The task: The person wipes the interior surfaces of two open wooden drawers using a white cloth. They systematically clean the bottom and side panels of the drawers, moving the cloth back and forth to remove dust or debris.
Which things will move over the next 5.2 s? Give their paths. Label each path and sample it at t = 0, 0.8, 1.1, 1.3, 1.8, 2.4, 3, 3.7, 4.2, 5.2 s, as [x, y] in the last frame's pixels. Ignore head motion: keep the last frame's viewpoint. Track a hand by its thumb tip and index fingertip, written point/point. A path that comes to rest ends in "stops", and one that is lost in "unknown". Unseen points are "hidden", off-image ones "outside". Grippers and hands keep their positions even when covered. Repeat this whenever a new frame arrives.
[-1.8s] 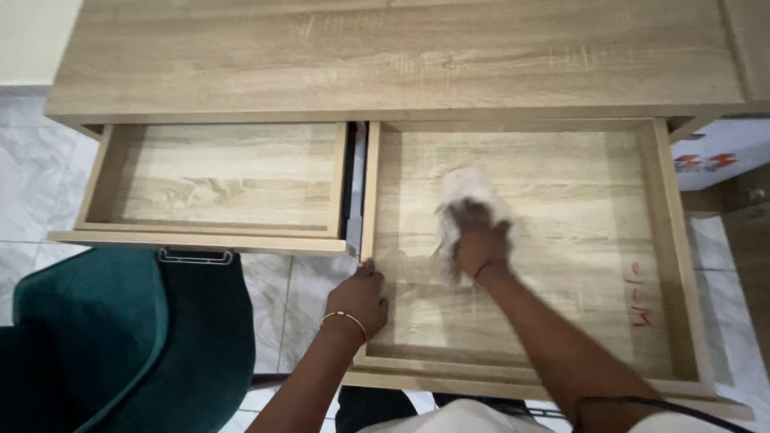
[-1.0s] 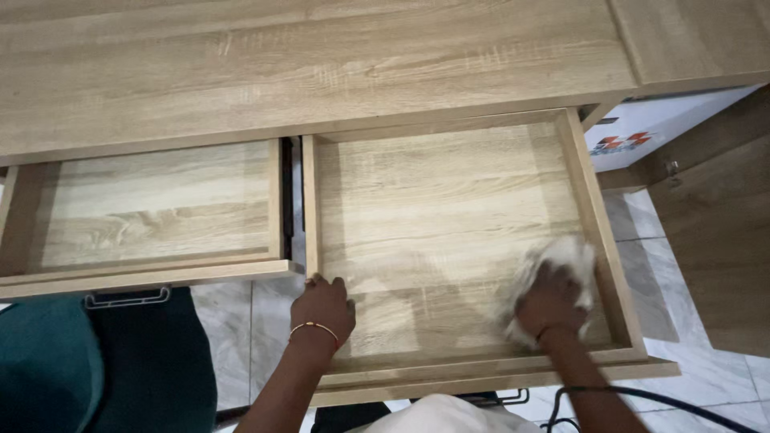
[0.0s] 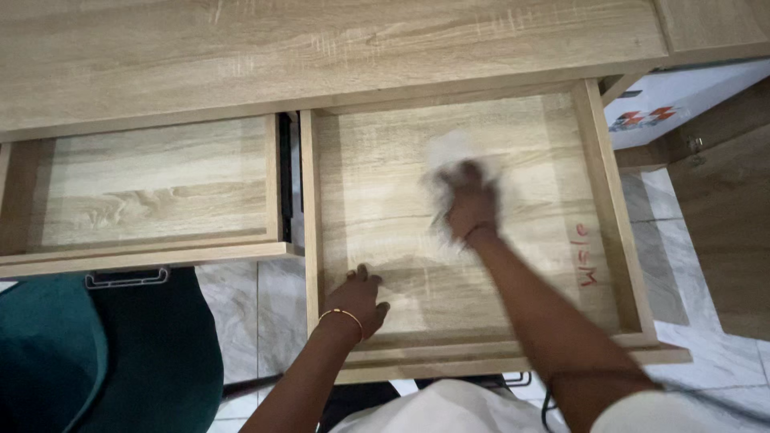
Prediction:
white cloth: [457, 178] [555, 211] [394, 266] [392, 257] [355, 295] [566, 300] [458, 339] [372, 363] [505, 336] [502, 341]
left hand: [385, 309]/[377, 282] [385, 303]/[373, 285] [390, 309]/[377, 285] [386, 324]/[369, 293] [325, 308]/[323, 286] [369, 328]/[369, 310] [367, 333]/[364, 314] [348, 332]/[359, 311] [325, 314]/[328, 296] [325, 391]/[338, 371]
right hand: [449, 204]/[440, 174] [547, 233]/[541, 200] [407, 309]/[391, 279] [403, 282]/[382, 255] [356, 302]/[343, 288] [566, 313]/[546, 305] [459, 350]/[443, 339] [368, 368]/[366, 337] [511, 342]/[493, 320] [482, 342]/[485, 321]

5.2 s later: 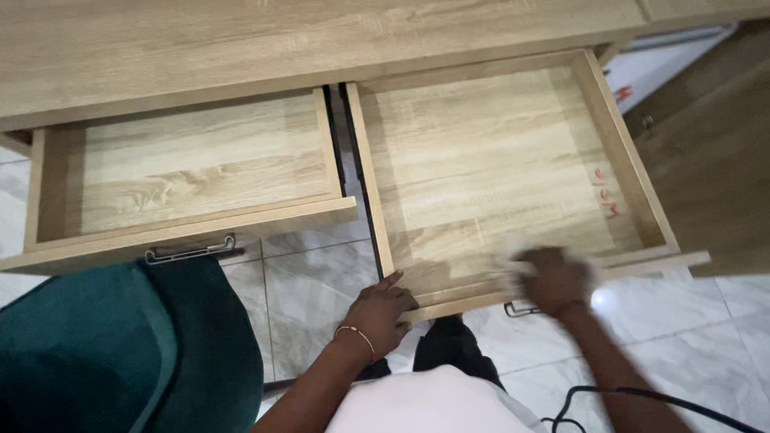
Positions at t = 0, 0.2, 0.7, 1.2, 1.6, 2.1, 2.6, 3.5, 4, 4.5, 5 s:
white cloth: [539, 274] [446, 302] [618, 251] [422, 298] [586, 265] [465, 288] [634, 254] [588, 262] [445, 283] [559, 268] [485, 288]
left hand: [404, 329]/[412, 310] [407, 329]/[410, 305] [406, 341]/[392, 314] [442, 350]/[413, 316] [434, 338]/[413, 306] [452, 324]/[431, 286] [464, 325]/[450, 297] [432, 339]/[418, 306] [423, 342]/[400, 304] [430, 348]/[411, 313] [463, 341]/[441, 301]
right hand: [521, 279]/[521, 262] [426, 314]/[417, 286] [620, 275]/[605, 244] [439, 323]/[397, 306] [586, 279]/[566, 253] [465, 323]/[439, 293] [641, 274]/[621, 246] [589, 266]/[571, 257] [465, 320]/[428, 287] [563, 283]/[539, 257] [489, 318]/[462, 288]

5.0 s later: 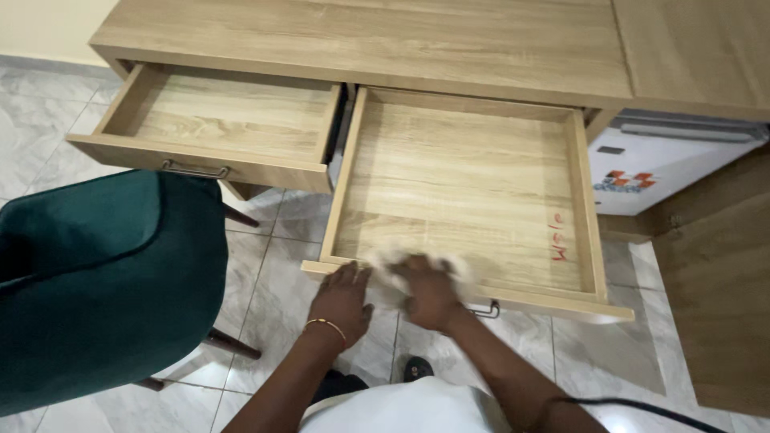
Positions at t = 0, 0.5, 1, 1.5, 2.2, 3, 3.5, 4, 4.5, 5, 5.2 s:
white cloth: [411, 277] [586, 300] [482, 283] [569, 297] [437, 291] [355, 270] [480, 298] [373, 271] [426, 289] [412, 272] [520, 296]
left hand: [368, 307]/[364, 268] [376, 303]/[374, 272] [374, 304]/[374, 273] [373, 304]/[375, 276] [358, 301]/[358, 277] [325, 286]/[310, 245] [335, 290]/[329, 265] [329, 290]/[326, 265] [334, 285]/[321, 258] [353, 292]/[338, 261] [355, 296]/[344, 271]
right hand: [406, 304]/[391, 269] [575, 322]/[566, 290] [461, 306]/[451, 278] [559, 318]/[551, 290] [436, 277]/[431, 257] [354, 278]/[337, 257] [483, 298]/[469, 275] [380, 295]/[362, 267] [437, 302]/[414, 268] [404, 290]/[390, 257] [509, 304]/[509, 273]

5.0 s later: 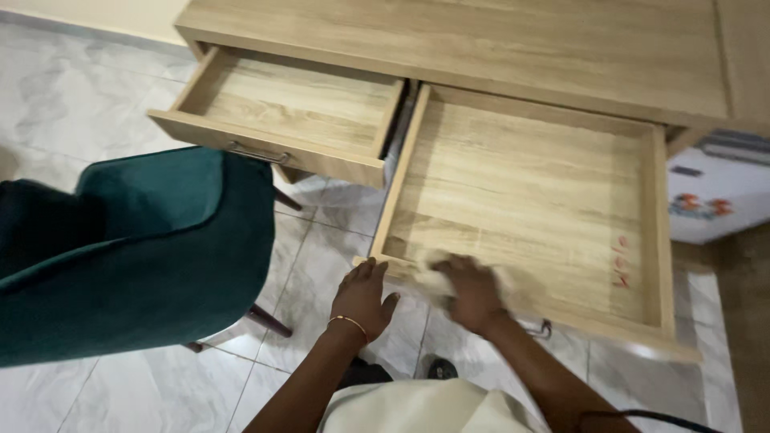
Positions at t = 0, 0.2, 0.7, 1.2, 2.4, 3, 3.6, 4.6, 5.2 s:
white cloth: [455, 283] [567, 321] [449, 283] [595, 330] [614, 324] [452, 281] [507, 307] [515, 311] [609, 338]
left hand: [395, 297]/[382, 264] [396, 301]/[387, 274] [396, 309]/[389, 272] [394, 304]/[385, 283] [395, 299]/[390, 264] [400, 307]/[391, 266] [398, 308]/[387, 278] [392, 302]/[383, 288] [393, 300]/[384, 291]
right hand: [444, 300]/[433, 265] [555, 328]/[558, 295] [443, 308]/[428, 267] [580, 340]/[578, 310] [610, 329]/[608, 303] [451, 301]/[438, 271] [496, 302]/[488, 281] [513, 304]/[510, 281] [605, 326]/[601, 308]

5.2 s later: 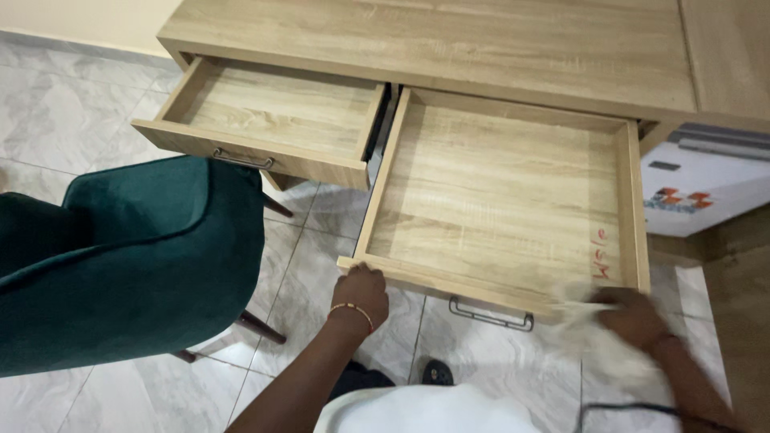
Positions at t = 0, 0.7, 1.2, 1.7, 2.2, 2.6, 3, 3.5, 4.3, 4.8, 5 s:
white cloth: [599, 330] [418, 266] [631, 329] [379, 266] [387, 247] [384, 191] [402, 112] [379, 195] [380, 178] [403, 150] [385, 169]
left hand: [382, 295]/[373, 286] [385, 293]/[373, 284] [381, 288]/[375, 288] [351, 276]/[352, 255] [342, 264]/[343, 246] [363, 254]/[365, 235] [374, 209]/[370, 205] [409, 144]/[407, 126] [410, 123]/[406, 123] [406, 125]/[406, 120] [407, 125]/[407, 115]
right hand: [595, 317]/[590, 300] [416, 293]/[400, 261] [619, 319]/[623, 303] [370, 283]/[359, 257] [399, 238]/[409, 217] [387, 203]/[400, 173] [407, 121]/[412, 93] [382, 212]/[386, 186] [388, 183]/[389, 161] [407, 150]/[412, 134] [392, 167]/[403, 148]

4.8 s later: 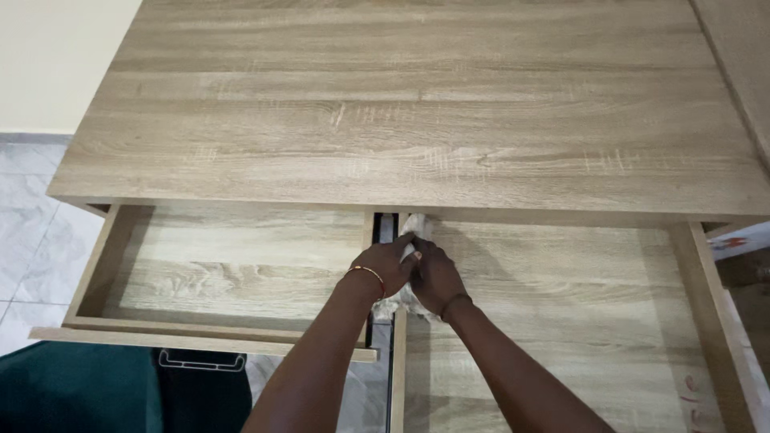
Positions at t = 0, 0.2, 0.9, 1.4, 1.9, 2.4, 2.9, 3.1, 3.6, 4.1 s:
white cloth: [409, 267] [395, 309] [413, 279] [401, 424] [416, 341] [411, 305] [400, 293] [397, 382] [394, 253] [410, 271]
left hand: [415, 256]/[409, 236] [415, 252]/[408, 227] [419, 265]/[402, 238] [422, 350]/[407, 312] [403, 370]/[391, 330] [408, 342]/[390, 300] [402, 317]/[373, 280] [408, 310]/[389, 281] [395, 298]/[373, 272] [394, 286]/[391, 296]
right hand: [416, 269]/[415, 241] [403, 306]/[411, 271] [406, 277]/[405, 245] [412, 429]/[420, 376] [410, 358]/[416, 313] [407, 313]/[417, 278] [404, 319]/[405, 274] [404, 367]/[408, 326] [396, 268]/[399, 228] [400, 301]/[403, 266]

